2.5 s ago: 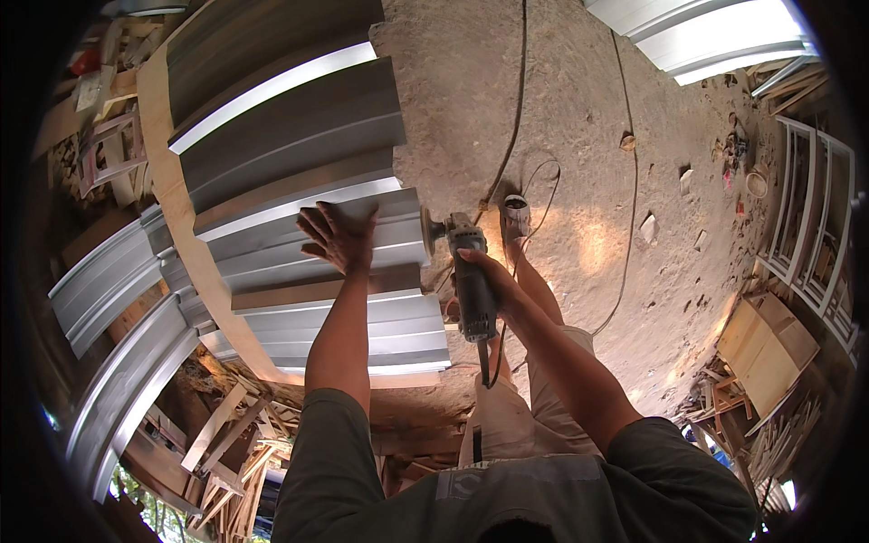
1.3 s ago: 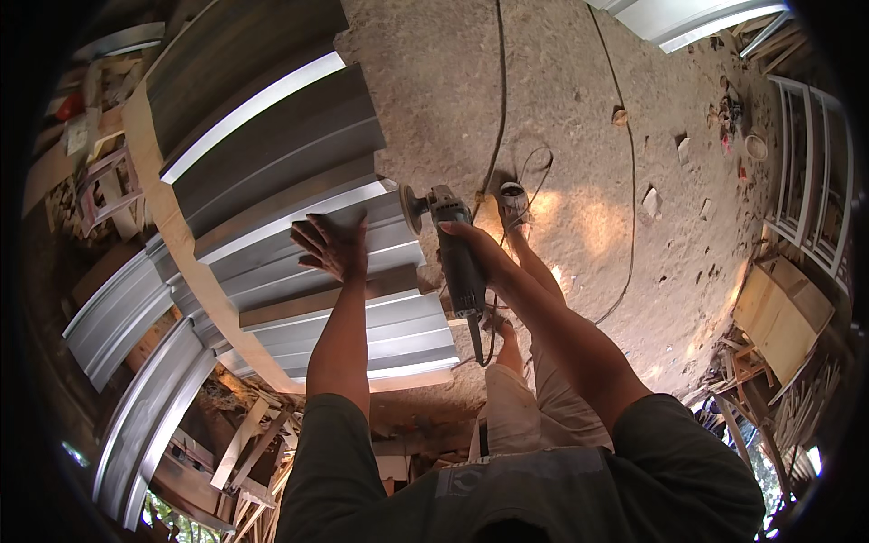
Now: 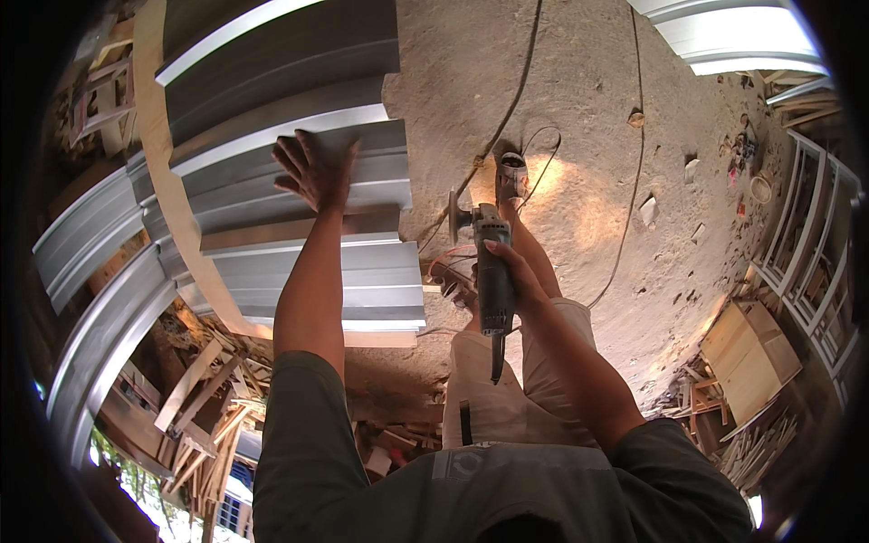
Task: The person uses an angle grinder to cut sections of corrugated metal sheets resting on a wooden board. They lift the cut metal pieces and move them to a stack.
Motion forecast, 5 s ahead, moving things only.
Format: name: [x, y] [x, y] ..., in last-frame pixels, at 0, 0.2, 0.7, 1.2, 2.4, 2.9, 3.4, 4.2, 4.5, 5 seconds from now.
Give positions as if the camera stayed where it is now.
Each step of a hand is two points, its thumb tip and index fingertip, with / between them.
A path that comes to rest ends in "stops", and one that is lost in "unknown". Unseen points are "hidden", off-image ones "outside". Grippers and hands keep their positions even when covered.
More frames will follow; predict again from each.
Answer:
angle grinder: [492, 263] [498, 276] [508, 323] [476, 345] [461, 363] [463, 359] [465, 340] [461, 323] [462, 309] [465, 290]
left hand: [355, 145]/[295, 131] [347, 142]/[286, 130] [349, 277]/[312, 264] [364, 270]/[328, 253] [396, 314]/[371, 262] stops
right hand: [492, 242]/[476, 258] [499, 255]/[489, 260] [512, 311]/[501, 309] [477, 331]/[467, 332] [459, 354]/[454, 348] [461, 349]/[454, 346] [463, 331]/[461, 318] [459, 313]/[452, 313] [459, 297]/[452, 300] [461, 275]/[455, 278]

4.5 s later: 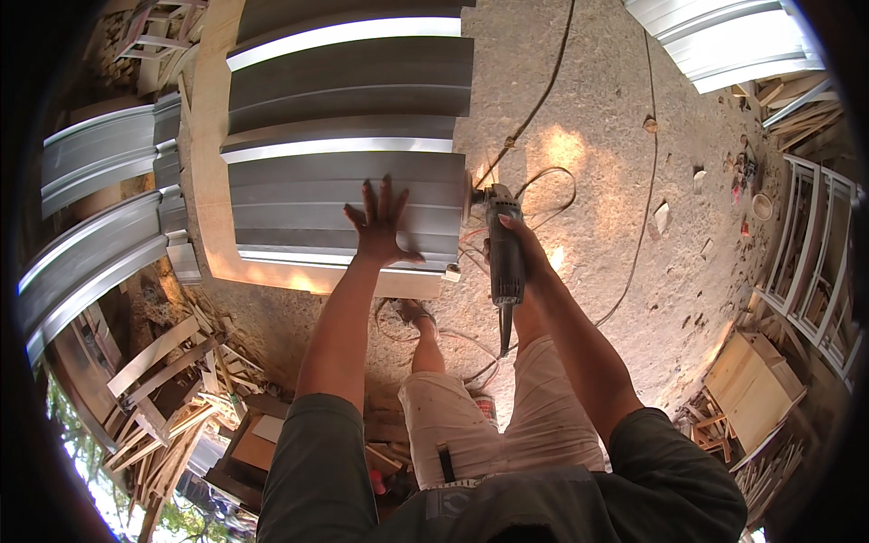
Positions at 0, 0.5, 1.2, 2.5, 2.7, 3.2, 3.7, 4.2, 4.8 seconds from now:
angle grinder: [504, 239] [510, 214] [509, 214] [503, 256] [502, 265] [493, 298] [494, 301] [499, 268] [504, 225]
right hand: [505, 217]/[491, 232] [510, 191]/[498, 205] [511, 188]/[497, 201] [506, 231]/[490, 245] [502, 244]/[489, 255] [498, 277]/[486, 283] [498, 282]/[489, 279] [500, 247]/[488, 255] [506, 201]/[493, 215]

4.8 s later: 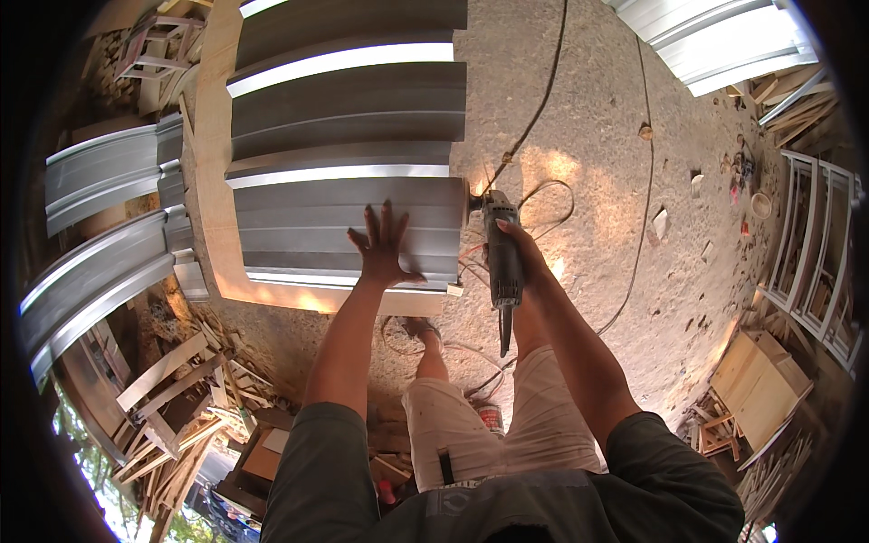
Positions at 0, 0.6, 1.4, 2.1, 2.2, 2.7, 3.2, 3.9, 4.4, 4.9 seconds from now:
angle grinder: [501, 244] [501, 261] [492, 335] [516, 314] [512, 323] [500, 324] [572, 310] [652, 248] [671, 262] [476, 220]
right hand: [502, 222]/[490, 235] [499, 239]/[488, 253] [494, 318]/[483, 328] [536, 297]/[509, 303] [527, 304]/[500, 310] [517, 306]/[487, 312] [591, 292]/[558, 297] [664, 220]/[653, 218] [671, 237]/[655, 232] [455, 263]/[461, 196]

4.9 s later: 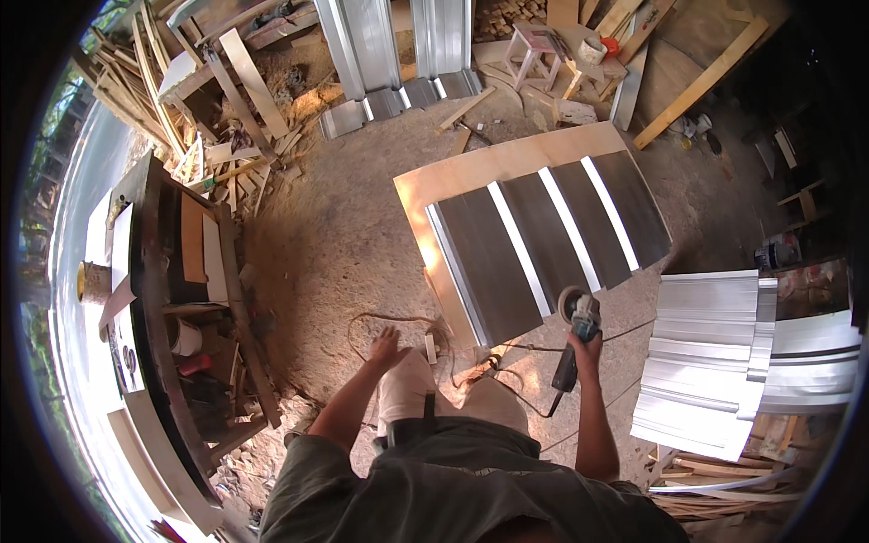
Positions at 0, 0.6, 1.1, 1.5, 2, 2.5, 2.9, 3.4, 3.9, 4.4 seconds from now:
angle grinder: [578, 331] [443, 197] [434, 195] [455, 190] [460, 187] [527, 238] [588, 414] [583, 480] [598, 462] [608, 481]
left hand: [406, 350]/[391, 329] [458, 277]/[455, 250] [460, 283]/[456, 250] [461, 286]/[456, 252] [457, 286]/[453, 252] [453, 285]/[450, 249] [418, 326]/[404, 313] [407, 383]/[389, 381] [425, 387]/[416, 379] [440, 490]/[433, 492]
right hand: [563, 333]/[578, 323] [448, 223]/[467, 207] [442, 224]/[459, 205] [459, 215]/[480, 201] [456, 217]/[475, 208] [493, 305]/[513, 295] [543, 429]/[563, 430] [544, 473]/[557, 472] [566, 451]/[581, 443] [579, 470]/[589, 464]

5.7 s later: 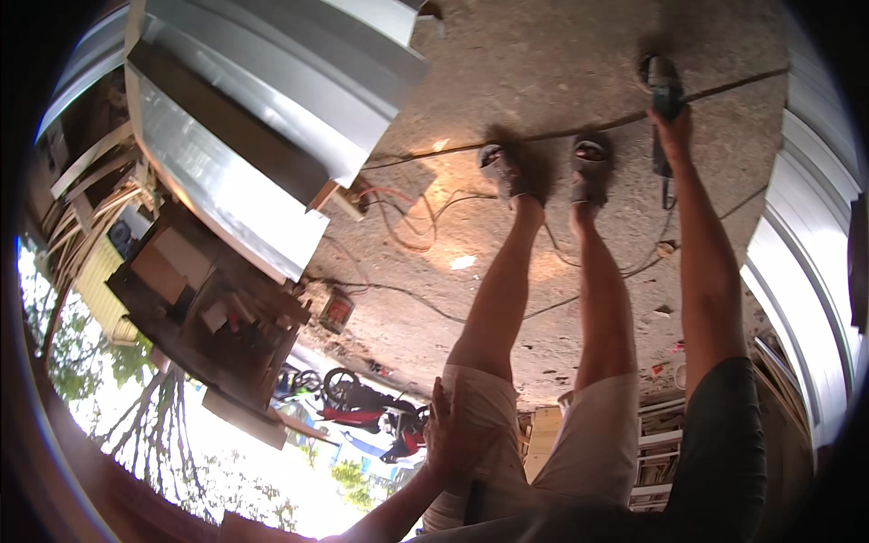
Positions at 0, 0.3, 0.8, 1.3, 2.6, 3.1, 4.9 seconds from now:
angle grinder: [664, 103] [647, 83] [657, 88] stops
corrugated metal sheet: [265, 95] [265, 95] [265, 95] outside [123, 462] outside hidden
left hand: [504, 428]/[454, 376] [505, 430]/[461, 376] [403, 329]/[407, 306] [323, 245]/[343, 221] [233, 466]/[247, 470] [241, 451]/[252, 446] unknown
right hand: [645, 107]/[671, 100] [638, 93]/[655, 85] [661, 144]/[657, 157] unknown

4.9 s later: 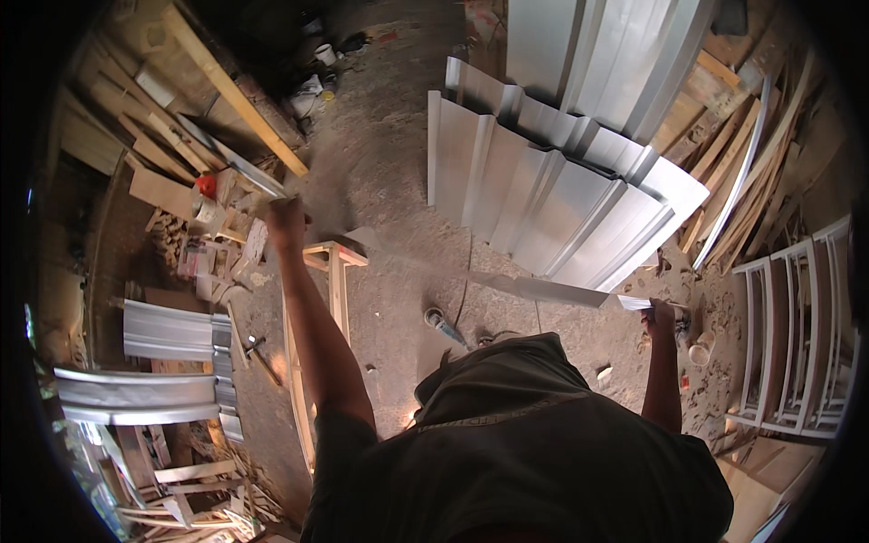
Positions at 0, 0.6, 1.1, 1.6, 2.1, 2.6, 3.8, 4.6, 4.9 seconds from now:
corrugated metal sheet: [482, 277] [503, 221] [505, 207] [525, 214] stops
left hand: [293, 200]/[304, 213] [402, 157]/[405, 165] [419, 160]/[422, 165] [335, 35]/[330, 27] [449, 381]/[446, 379] [455, 461]/[457, 458] [461, 534]/[470, 528] outside outside
right hand: [652, 297]/[646, 301] [633, 291]/[628, 288] [623, 273]/[616, 270] [774, 200]/[762, 179] [626, 316]/[623, 325] [591, 256]/[600, 259] [365, 445]/[370, 439] [338, 488]/[342, 482] [330, 503]/[336, 498]

